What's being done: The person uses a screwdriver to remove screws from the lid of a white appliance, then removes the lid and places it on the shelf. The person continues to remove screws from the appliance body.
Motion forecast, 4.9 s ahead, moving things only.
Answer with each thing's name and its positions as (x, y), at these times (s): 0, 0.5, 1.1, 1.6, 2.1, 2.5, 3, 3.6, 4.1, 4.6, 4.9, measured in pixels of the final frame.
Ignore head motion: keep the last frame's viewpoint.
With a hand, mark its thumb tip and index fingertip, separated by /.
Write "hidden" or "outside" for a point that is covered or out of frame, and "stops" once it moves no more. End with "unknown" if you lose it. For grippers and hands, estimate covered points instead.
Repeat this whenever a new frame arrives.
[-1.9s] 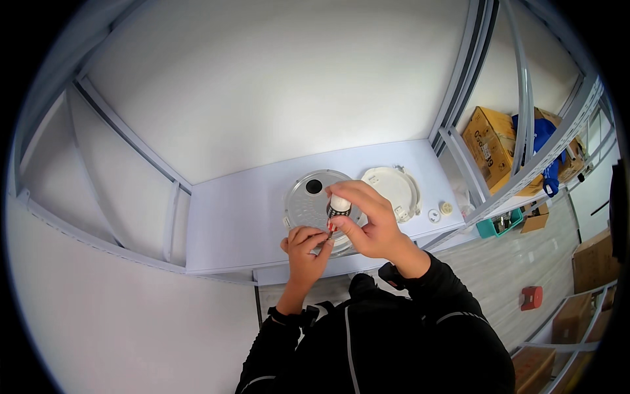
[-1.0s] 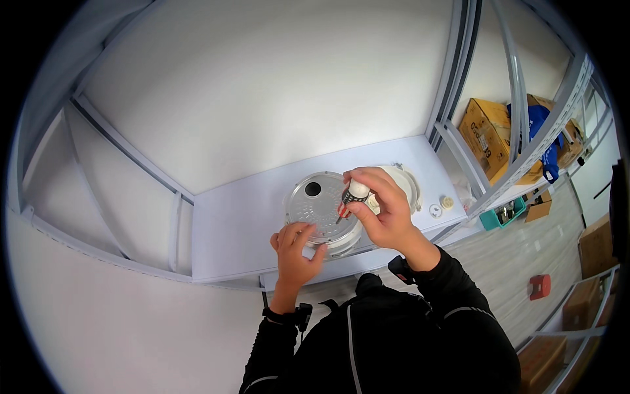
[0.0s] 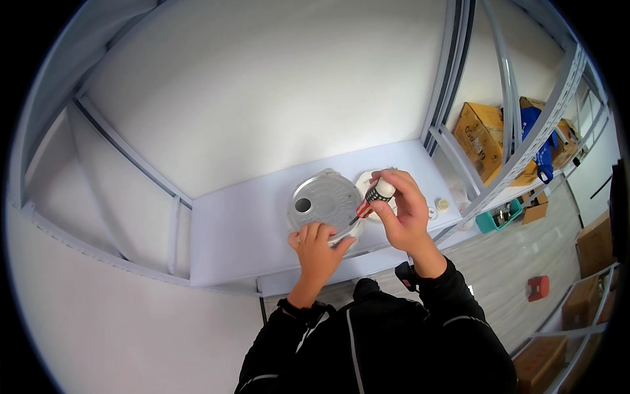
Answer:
screwdriver with stars-and-stripes handle: (372, 200) (362, 200) (345, 214) (340, 216) (332, 218) (334, 217) (333, 216) (326, 216) (331, 213) (330, 211) (335, 216)
white cylindrical appliance body: (343, 234) (337, 248) (338, 243) (343, 241) stops
left hand: (350, 239)/(332, 235) (324, 246)/(318, 235) (348, 238)/(333, 238) (349, 237)/(333, 237) (345, 238)/(333, 235) (343, 240)/(335, 235) (338, 241)/(334, 235) stops
right hand: (371, 204)/(380, 173) (365, 207)/(368, 174) (346, 223)/(344, 190) (340, 226)/(339, 196) (327, 229)/(321, 201) (332, 226)/(324, 194) (338, 213)/(327, 186) (329, 219)/(321, 192) (336, 215)/(321, 196) (334, 223)/(319, 202) (336, 223)/(318, 198)

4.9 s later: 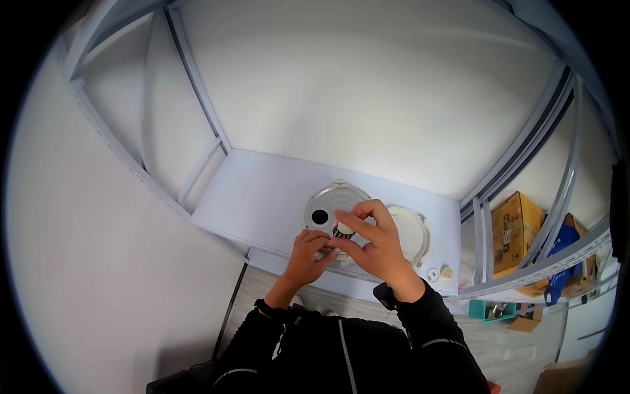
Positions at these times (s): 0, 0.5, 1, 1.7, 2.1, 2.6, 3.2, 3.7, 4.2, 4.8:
screwdriver with stars-and-stripes handle: (344, 232) (339, 228) (344, 228) (345, 220) (354, 219) (370, 216) (371, 219) (369, 222) (361, 226) (348, 231)
left hand: (332, 254)/(332, 247) (332, 253)/(332, 245) (334, 253)/(333, 245) (333, 253)/(330, 245) (335, 252)/(328, 247) (336, 247)/(332, 244) (319, 249)/(314, 226) (353, 253)/(336, 245) (333, 254)/(331, 240) (332, 253)/(333, 243)
right hand: (341, 239)/(336, 209) (338, 237)/(338, 207) (340, 230)/(340, 203) (344, 231)/(342, 192) (353, 229)/(351, 193) (367, 226)/(373, 192) (367, 229)/(377, 191) (365, 232)/(374, 195) (356, 236)/(366, 199) (343, 240)/(348, 205)

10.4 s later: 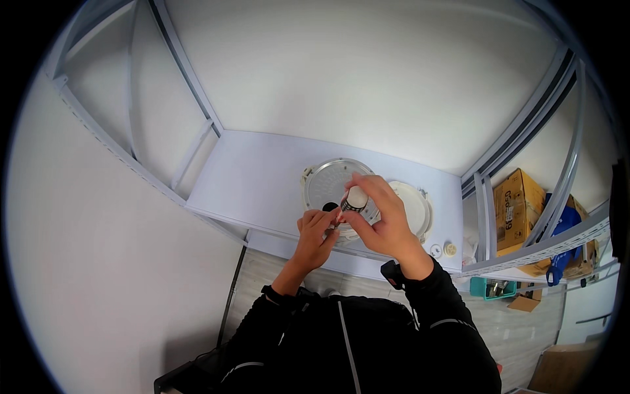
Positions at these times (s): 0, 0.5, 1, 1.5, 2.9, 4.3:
screwdriver with stars-and-stripes handle: (352, 205) (347, 199) (351, 201) (388, 188) (398, 194) (359, 213)
white cylindrical appliance body: (348, 235) (348, 235) (348, 235) (348, 235) (367, 231) (349, 238)
left hand: (336, 232)/(338, 218) (336, 232)/(337, 217) (335, 233)/(336, 214) (343, 226)/(349, 212) (361, 235)/(344, 221) (341, 232)/(338, 226)
right hand: (347, 215)/(346, 177) (348, 209)/(346, 169) (353, 212)/(349, 175) (387, 197)/(403, 162) (394, 204)/(412, 169) (352, 224)/(360, 194)

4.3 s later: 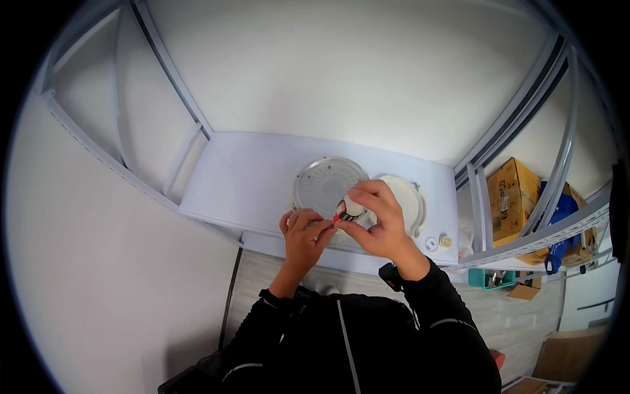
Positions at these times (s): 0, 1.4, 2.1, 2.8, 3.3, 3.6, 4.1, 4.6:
right hand: (341, 221)/(348, 191) (347, 210)/(342, 186) (343, 218)/(340, 192) (348, 216)/(345, 182) (343, 216)/(340, 183) (343, 215)/(339, 184) (343, 216)/(338, 186) (340, 216)/(337, 181)

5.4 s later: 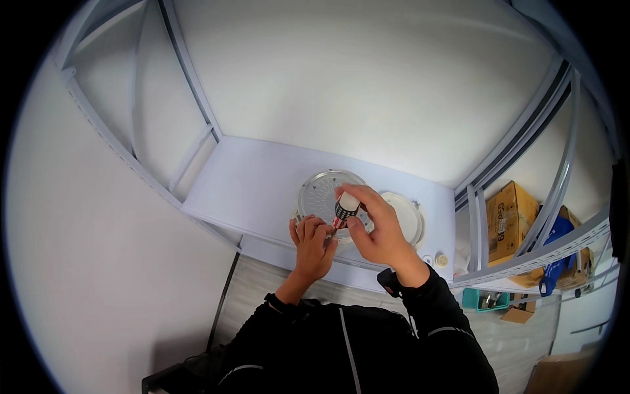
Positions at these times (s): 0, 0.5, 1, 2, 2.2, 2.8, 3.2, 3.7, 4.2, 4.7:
screwdriver with stars-and-stripes handle: (345, 210) (346, 208) (366, 203) (382, 206) (378, 207) (375, 206) (334, 209) (272, 219) (277, 229) (282, 228)
round metal lid with a hole: (333, 203) (333, 203) (333, 203) (333, 203) (337, 203) (331, 198) (292, 189) (235, 188) (251, 202) (258, 200)
left hand: (334, 240)/(331, 230) (334, 240)/(331, 232) (334, 239)/(333, 236) (325, 229)/(313, 207) (329, 240)/(296, 201) (321, 239)/(287, 196) (282, 234)/(251, 191) (237, 226)/(218, 186) (248, 233)/(238, 200) (255, 229)/(246, 200)
right hand: (344, 223)/(340, 190) (352, 215)/(344, 187) (373, 211)/(372, 183) (369, 204)/(377, 193) (365, 208)/(373, 197) (360, 206)/(365, 193) (319, 212)/(329, 184) (259, 219)/(287, 194) (267, 229)/(290, 208) (272, 229)/(294, 210)

